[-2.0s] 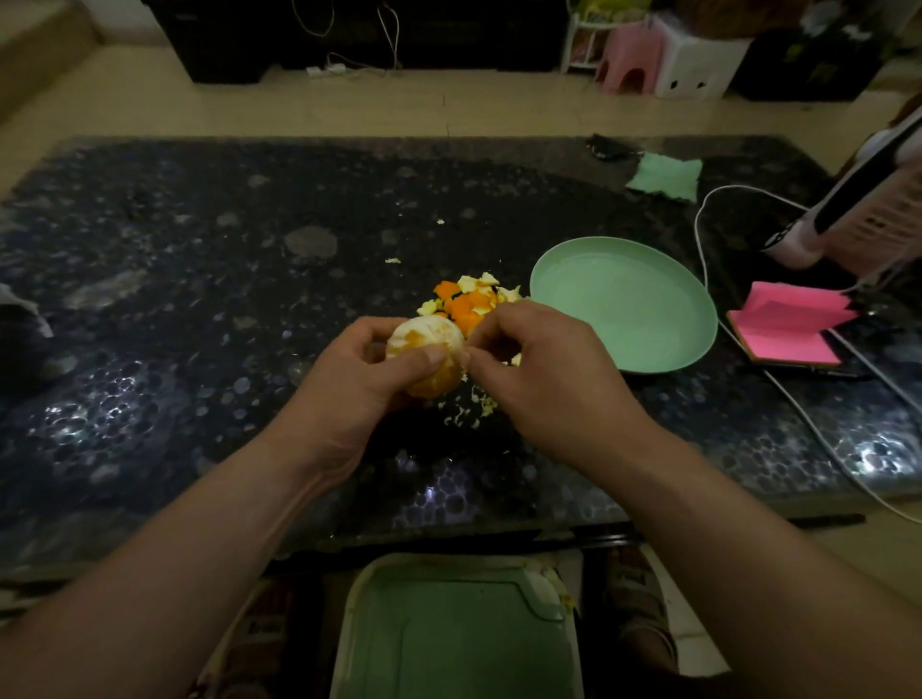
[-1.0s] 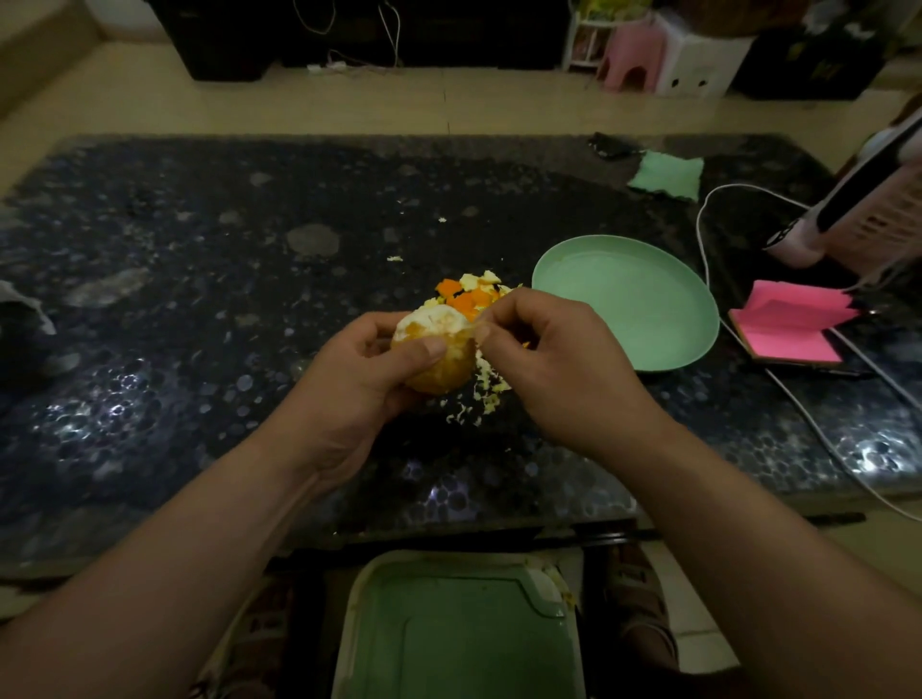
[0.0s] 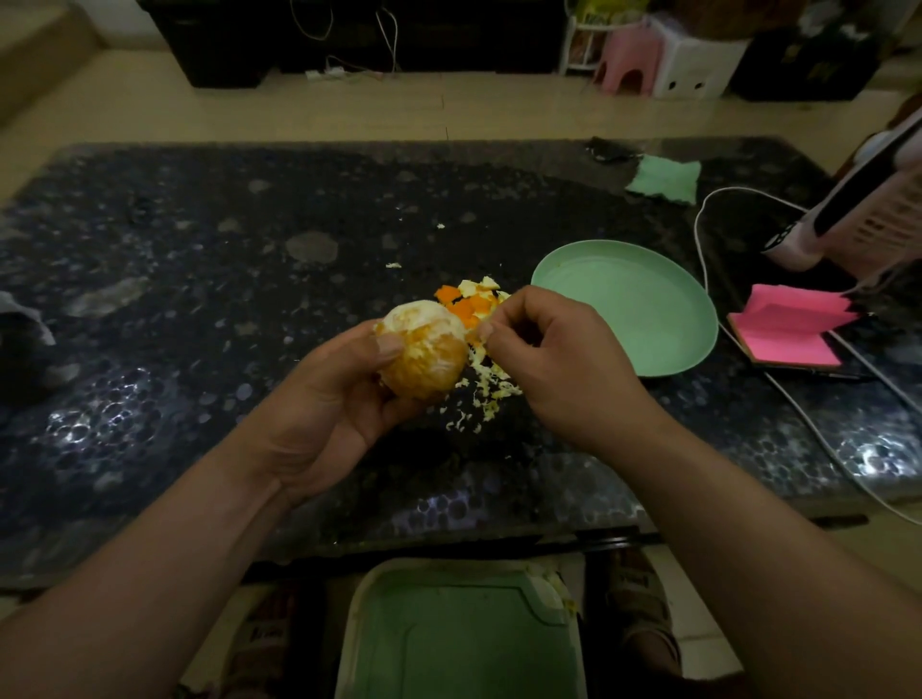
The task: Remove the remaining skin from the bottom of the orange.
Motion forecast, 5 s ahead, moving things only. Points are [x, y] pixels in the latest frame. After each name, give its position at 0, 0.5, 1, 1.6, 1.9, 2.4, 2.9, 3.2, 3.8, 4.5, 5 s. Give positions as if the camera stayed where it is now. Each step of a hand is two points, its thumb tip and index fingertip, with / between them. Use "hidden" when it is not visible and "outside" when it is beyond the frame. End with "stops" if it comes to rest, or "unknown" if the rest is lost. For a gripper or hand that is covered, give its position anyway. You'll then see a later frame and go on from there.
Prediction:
left hand: [413, 342]/[435, 320] [392, 347]/[415, 334] [414, 347]/[419, 321] [433, 362]/[417, 324] [444, 364]/[418, 329] [413, 346]/[428, 326] [418, 352]/[425, 328] [424, 356]/[423, 328] [412, 348]/[429, 328] [426, 366]/[427, 327] [400, 342]/[429, 322]
right hand: [487, 327]/[495, 346] [480, 363]/[505, 371] [462, 350]/[464, 351] [465, 356]/[467, 366] [469, 357]/[477, 371] [502, 327]/[485, 341] [466, 345]/[468, 353] [469, 349]/[472, 361] [484, 337]/[480, 353] [473, 355]/[476, 367] [485, 348]/[489, 358]

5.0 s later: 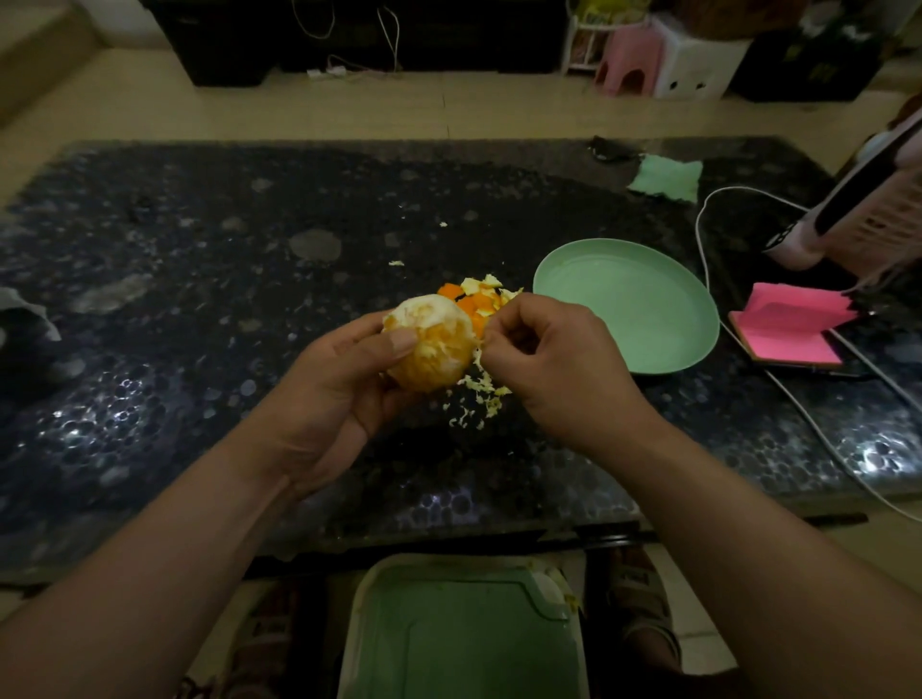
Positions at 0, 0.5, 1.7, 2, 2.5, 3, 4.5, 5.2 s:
partly peeled orange: [429, 343] [419, 344] [444, 358] [437, 350] [433, 347] [432, 342] [430, 347] [417, 328]
left hand: [405, 337]/[433, 319] [399, 334]/[425, 329] [435, 353]/[445, 337] [412, 333]/[446, 331] [417, 337]/[439, 323] [411, 319]/[441, 319] [406, 324]/[439, 320] [384, 307]/[429, 306]
right hand: [488, 344]/[492, 354] [499, 348]/[504, 379] [493, 356]/[497, 376] [490, 346]/[494, 361] [479, 342]/[487, 363] [486, 345]/[492, 357] [475, 346]/[475, 349] [492, 333]/[496, 342]

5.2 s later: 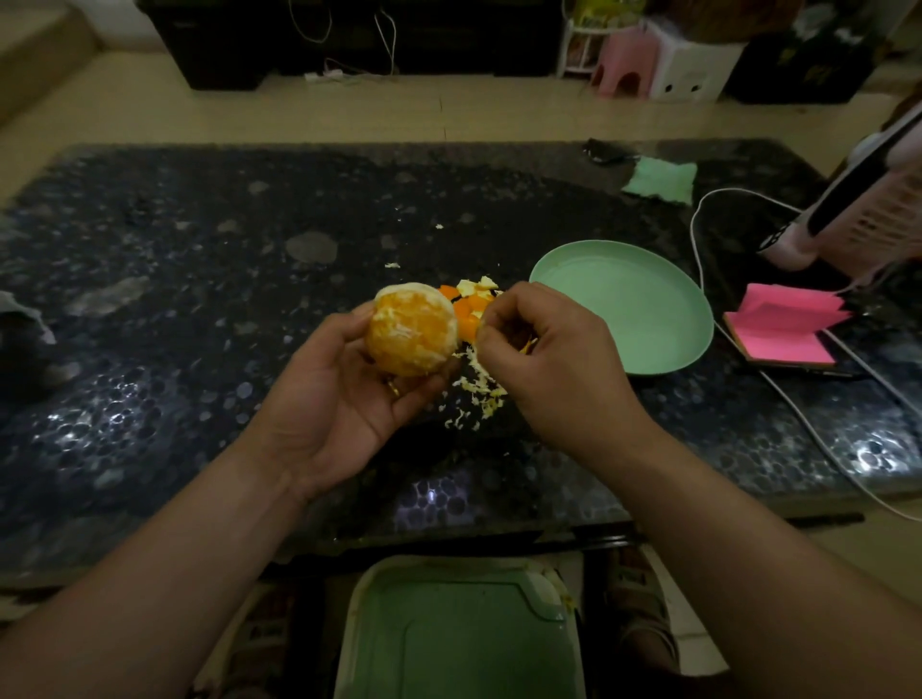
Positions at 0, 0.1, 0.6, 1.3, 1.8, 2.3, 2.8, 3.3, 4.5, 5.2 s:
partly peeled orange: [412, 330] [412, 331] [426, 336] [421, 324] [436, 338] [429, 330] [426, 331] [427, 341] [429, 370] [437, 372]
left hand: [378, 309]/[424, 308] [378, 312]/[423, 311] [396, 320]/[431, 313] [384, 310]/[426, 307] [404, 321]/[441, 315] [392, 312]/[441, 305] [391, 316]/[435, 306] [396, 318]/[456, 321] [426, 353]/[436, 345] [462, 376]/[432, 353]
right hand: [486, 335]/[490, 344] [484, 322]/[482, 340] [478, 334]/[476, 342] [482, 321]/[471, 319] [483, 341]/[482, 343] [486, 325]/[481, 331] [481, 332]/[476, 339] [486, 344]/[482, 352] [503, 369]/[497, 362] [479, 357]/[480, 363]

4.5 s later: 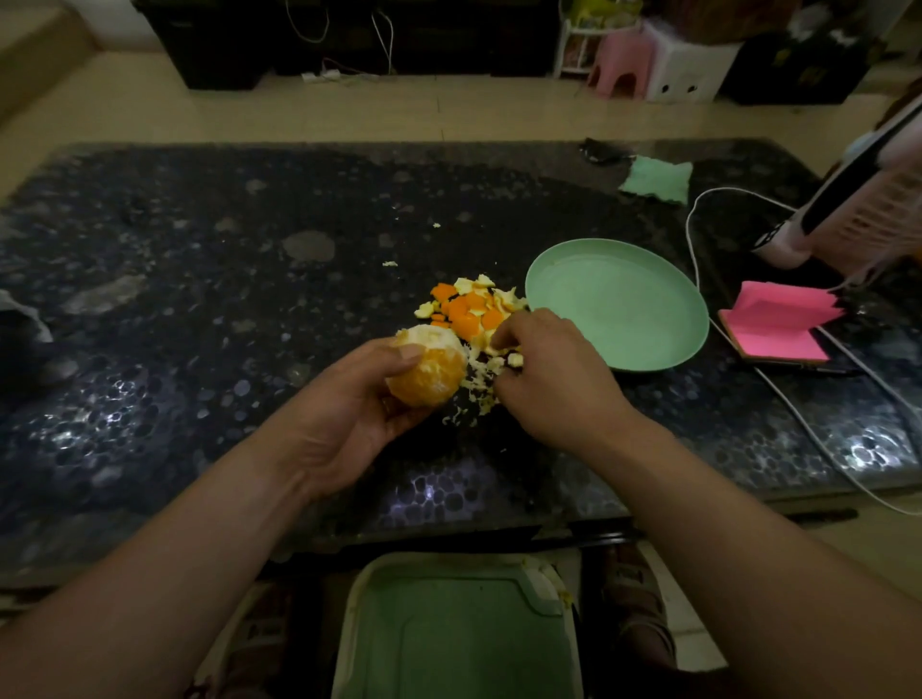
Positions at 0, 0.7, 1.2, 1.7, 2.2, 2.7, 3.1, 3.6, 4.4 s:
left hand: [423, 349]/[434, 342] [460, 372]/[430, 350] [452, 357]/[427, 341] [446, 365]/[419, 338] [431, 355]/[424, 330] [430, 361]/[429, 342] [429, 356]/[445, 353] [429, 350]/[447, 349] [432, 345]/[444, 336]
right hand: [500, 365]/[494, 359] [476, 353]/[477, 360] [493, 333]/[478, 342] [472, 348]/[477, 358] [498, 318]/[498, 331] [500, 341]/[499, 346] [499, 338]/[507, 354] [474, 342]/[476, 350] [485, 337]/[490, 345]

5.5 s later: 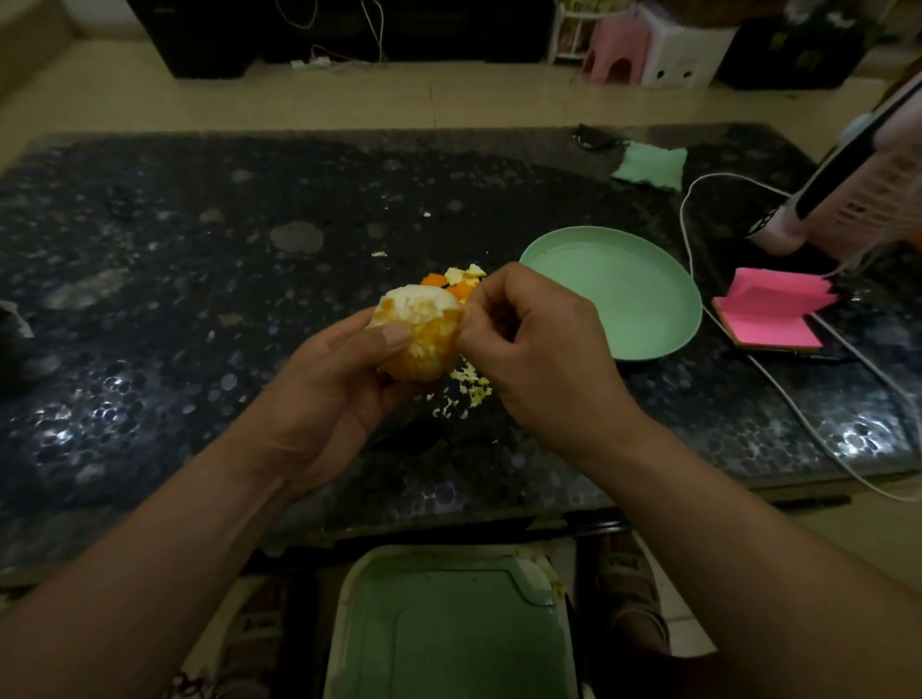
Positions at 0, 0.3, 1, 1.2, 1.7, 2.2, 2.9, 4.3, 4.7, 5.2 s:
partly peeled orange: [418, 333] [417, 332] [411, 333] [413, 335] [418, 336] [414, 337] [408, 326] [383, 328] [396, 327] [400, 330]
left hand: [403, 330]/[432, 309] [401, 320]/[441, 309] [391, 328]/[413, 322] [396, 331]/[410, 321] [398, 332]/[413, 322] [404, 334]/[411, 324] [378, 312]/[423, 308] [352, 307]/[397, 305] [370, 307]/[403, 310] [368, 309]/[412, 307]
right hand: [468, 314]/[477, 326] [471, 313]/[477, 323] [461, 321]/[459, 325] [464, 325]/[461, 331] [472, 319]/[472, 330] [466, 329]/[469, 333] [478, 305]/[464, 319] [454, 314]/[451, 305] [446, 321]/[439, 323] [457, 317]/[453, 332]

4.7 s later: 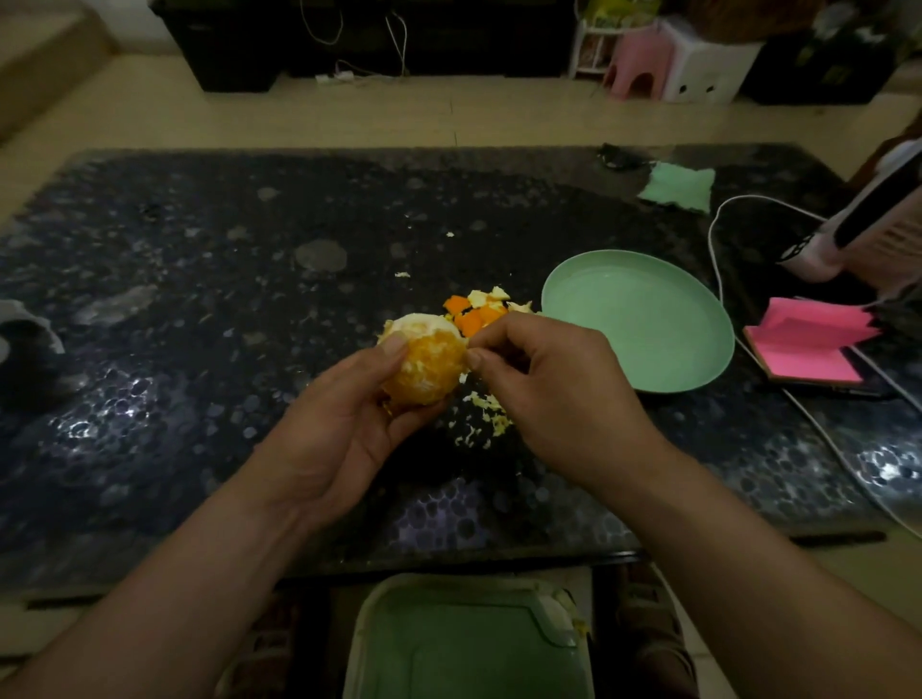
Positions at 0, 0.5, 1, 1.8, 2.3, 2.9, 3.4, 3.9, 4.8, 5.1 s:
partly peeled orange: [422, 359] [428, 364] [430, 368] [413, 354] [399, 360] [423, 369] [437, 376] [444, 371] [438, 380] [438, 381]
left hand: [398, 339]/[430, 339] [396, 343]/[440, 341] [407, 352]/[432, 353] [375, 316]/[431, 327] [376, 330]/[405, 336] [411, 353]/[431, 343] [443, 362]/[448, 353] [439, 363]/[454, 351] [458, 371]/[433, 360] [460, 372]/[434, 362]
right hand: [474, 355]/[467, 357] [486, 352]/[482, 367] [482, 360]/[482, 369] [502, 348]/[503, 356] [487, 372]/[513, 383] [491, 351]/[486, 351] [482, 371]/[482, 370] [503, 354]/[506, 359] [482, 369]/[488, 373] [483, 365]/[495, 372]

